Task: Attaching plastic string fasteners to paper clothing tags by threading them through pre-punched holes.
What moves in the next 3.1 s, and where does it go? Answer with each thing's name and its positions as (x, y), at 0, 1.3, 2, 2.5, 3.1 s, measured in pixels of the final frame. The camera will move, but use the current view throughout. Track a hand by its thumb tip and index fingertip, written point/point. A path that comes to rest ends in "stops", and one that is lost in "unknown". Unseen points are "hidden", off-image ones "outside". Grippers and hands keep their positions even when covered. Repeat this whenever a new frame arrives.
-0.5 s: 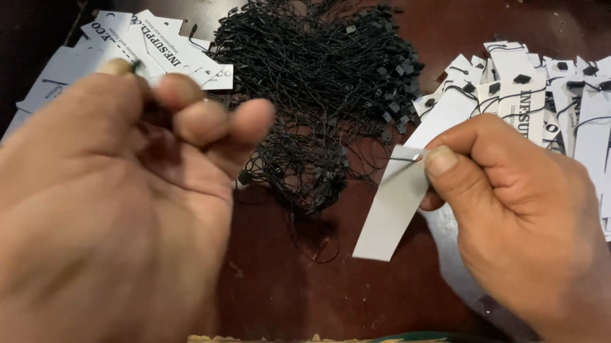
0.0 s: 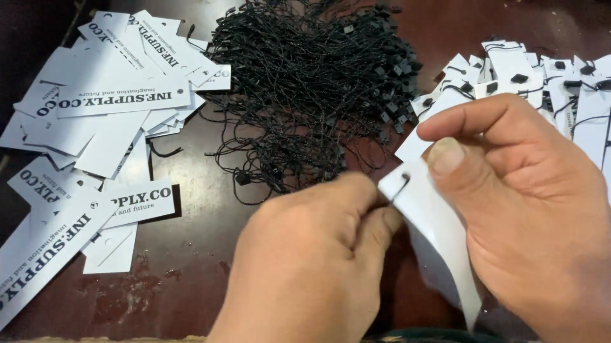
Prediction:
white paper clothing tag: (437, 233) (473, 226) (469, 178) (510, 220) (484, 212)
black string fastener: (398, 191) (429, 184) (424, 157) (469, 197) (472, 216)
left hand: (397, 217)/(367, 233) (394, 215)/(385, 236) (361, 178)/(357, 223) (408, 234)/(412, 229) (416, 227)/(419, 231)
right hand: (433, 146)/(427, 132) (462, 127)/(446, 160) (471, 137)/(450, 112) (472, 137)/(463, 130) (523, 113)/(432, 149)

